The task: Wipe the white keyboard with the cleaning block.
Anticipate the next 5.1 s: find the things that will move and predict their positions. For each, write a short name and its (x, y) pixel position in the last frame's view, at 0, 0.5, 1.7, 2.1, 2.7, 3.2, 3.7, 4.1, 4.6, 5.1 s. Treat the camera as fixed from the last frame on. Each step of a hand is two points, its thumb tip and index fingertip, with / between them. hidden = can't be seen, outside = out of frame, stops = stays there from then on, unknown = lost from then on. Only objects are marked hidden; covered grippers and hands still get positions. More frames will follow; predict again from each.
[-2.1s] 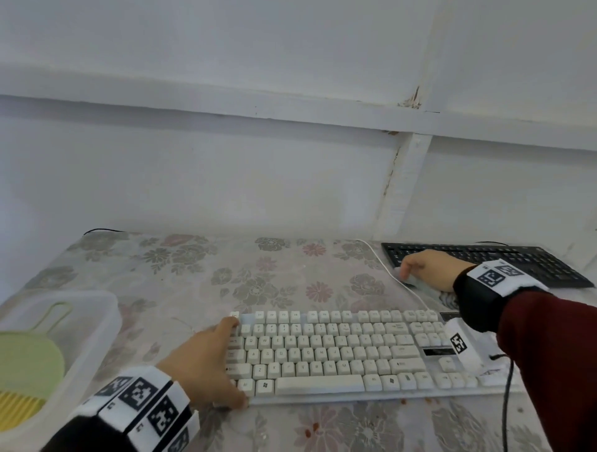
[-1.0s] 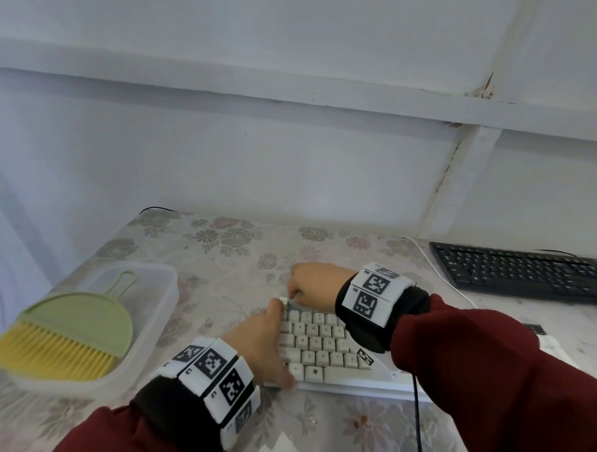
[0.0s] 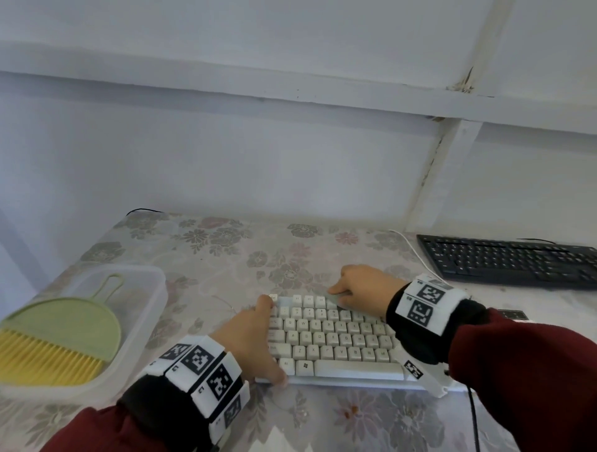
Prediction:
small grey cleaning block: (334, 297) (278, 283) (317, 299) (347, 301) (342, 303) (346, 298) (359, 286) (376, 293) (397, 301) hidden
right hand: (332, 290)/(339, 299) (284, 278)/(288, 282) (320, 292)/(305, 292) (359, 290)/(358, 305) (348, 290)/(351, 304) (356, 288)/(363, 300) (360, 285)/(351, 283) (347, 297)/(336, 299) (396, 287)/(385, 292) (400, 297)/(392, 302)

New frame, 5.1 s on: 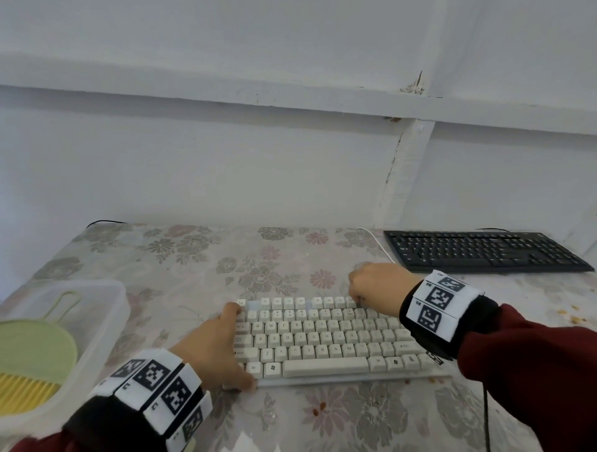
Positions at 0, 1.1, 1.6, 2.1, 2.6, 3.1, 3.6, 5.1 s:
small grey cleaning block: hidden (367, 297) (395, 275) (420, 285) (426, 288) (443, 283) (469, 292) (247, 305)
left hand: (258, 380)/(248, 305) (258, 382)/(247, 305) (258, 381)/(247, 303) (261, 382)/(250, 304) (262, 382)/(250, 305) (259, 382)/(249, 306) (260, 381)/(249, 305) (248, 383)/(240, 322)
right hand: (366, 292)/(358, 297) (372, 293)/(380, 302) (396, 270)/(388, 283) (425, 276)/(410, 275) (427, 282)/(414, 278) (452, 281)/(435, 275) (465, 284)/(456, 281) (251, 298)/(253, 299)

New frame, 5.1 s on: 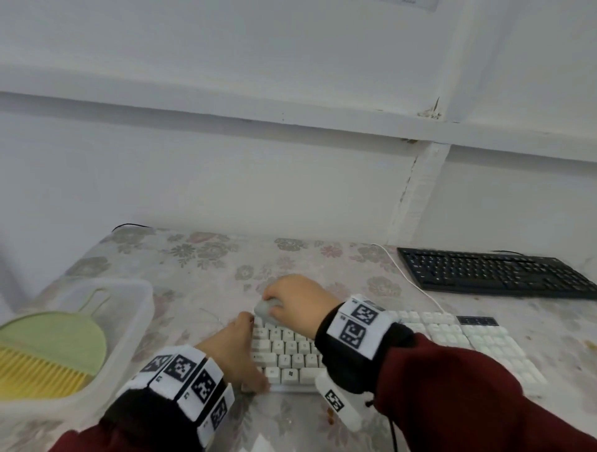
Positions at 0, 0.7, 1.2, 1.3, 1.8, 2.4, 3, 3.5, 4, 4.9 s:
small grey cleaning block: (267, 311) (302, 316) (283, 322) (296, 322) (257, 322) (342, 319) (380, 324) (338, 325) (346, 326) (405, 322)
left hand: (265, 388)/(258, 328) (266, 388)/(259, 320) (264, 390)/(261, 330) (265, 380)/(262, 328) (262, 376)/(261, 327) (264, 371)/(266, 318) (270, 377)/(266, 319) stops
right hand: (272, 305)/(272, 306) (296, 307)/(309, 323) (292, 313)/(304, 324) (302, 315)/(318, 329) (267, 313)/(274, 324) (342, 306)/(357, 317) (390, 315)/(395, 333) (351, 319)/(339, 326) (356, 320)/(349, 331) (409, 310)/(418, 332)

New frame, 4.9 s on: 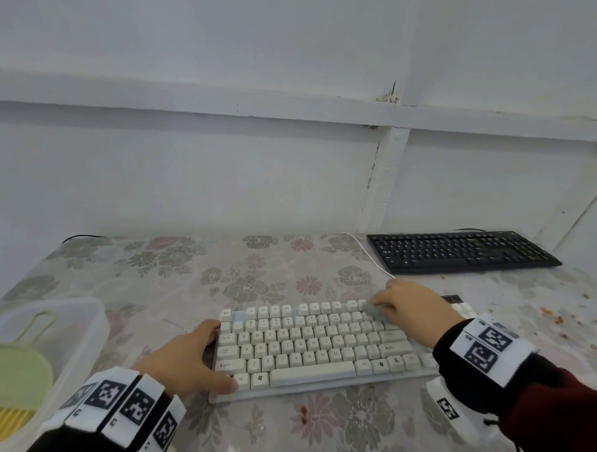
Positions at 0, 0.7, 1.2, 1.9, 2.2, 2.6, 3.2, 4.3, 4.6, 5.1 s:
small grey cleaning block: (374, 310) (391, 312) (431, 308) (448, 304) (451, 304) (373, 291) (256, 336) (224, 341) (286, 339) (323, 335)
left hand: (241, 381)/(233, 320) (242, 382)/(233, 319) (242, 381)/(235, 318) (241, 387)/(234, 321) (242, 390)/(234, 322) (239, 384)/(234, 323) (235, 392)/(232, 325) (236, 391)/(231, 326) stops
right hand: (377, 298)/(387, 318) (390, 304)/(402, 321) (428, 300)/(429, 309) (449, 299)/(451, 310) (453, 297)/(447, 298) (362, 286)/(380, 308) (270, 326)/(271, 337) (232, 326)/(243, 342) (290, 327)/(304, 339) (335, 330)/(333, 342)

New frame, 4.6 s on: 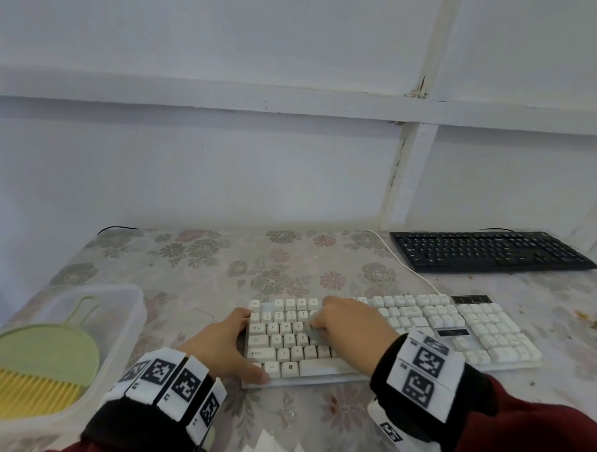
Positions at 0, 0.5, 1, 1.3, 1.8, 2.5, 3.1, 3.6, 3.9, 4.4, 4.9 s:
small grey cleaning block: (315, 331) (350, 329) (334, 321) (371, 323) (364, 324) (429, 311) (439, 312) (438, 310) (467, 312) (497, 316) (498, 318)
right hand: (318, 320)/(334, 332) (363, 324)/(361, 337) (331, 311)/(356, 329) (376, 314)/(389, 328) (370, 318)/(374, 336) (425, 303)/(453, 315) (444, 304)/(462, 313) (445, 304)/(462, 317) (467, 301)/(478, 319) (497, 308)/(492, 322) (495, 308)/(490, 314)

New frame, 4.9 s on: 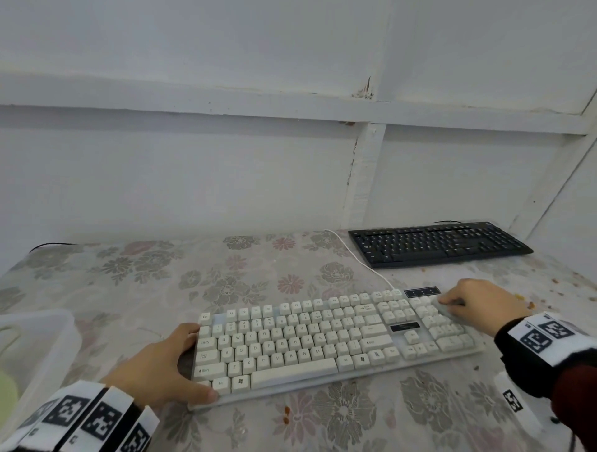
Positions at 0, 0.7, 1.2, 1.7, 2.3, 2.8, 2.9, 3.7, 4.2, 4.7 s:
small grey cleaning block: (445, 308) (327, 315) (203, 357) (253, 339) (259, 349) (208, 359) (217, 358) (282, 346) (312, 333) (324, 337)
right hand: (442, 299)/(438, 305) (319, 309)/(321, 317) (210, 340)/(215, 346) (250, 325)/(263, 344) (255, 336)/(276, 351) (210, 345)/(212, 352) (221, 343)/(231, 355) (293, 336)/(292, 351) (309, 321)/(318, 344) (310, 324)/(328, 348)

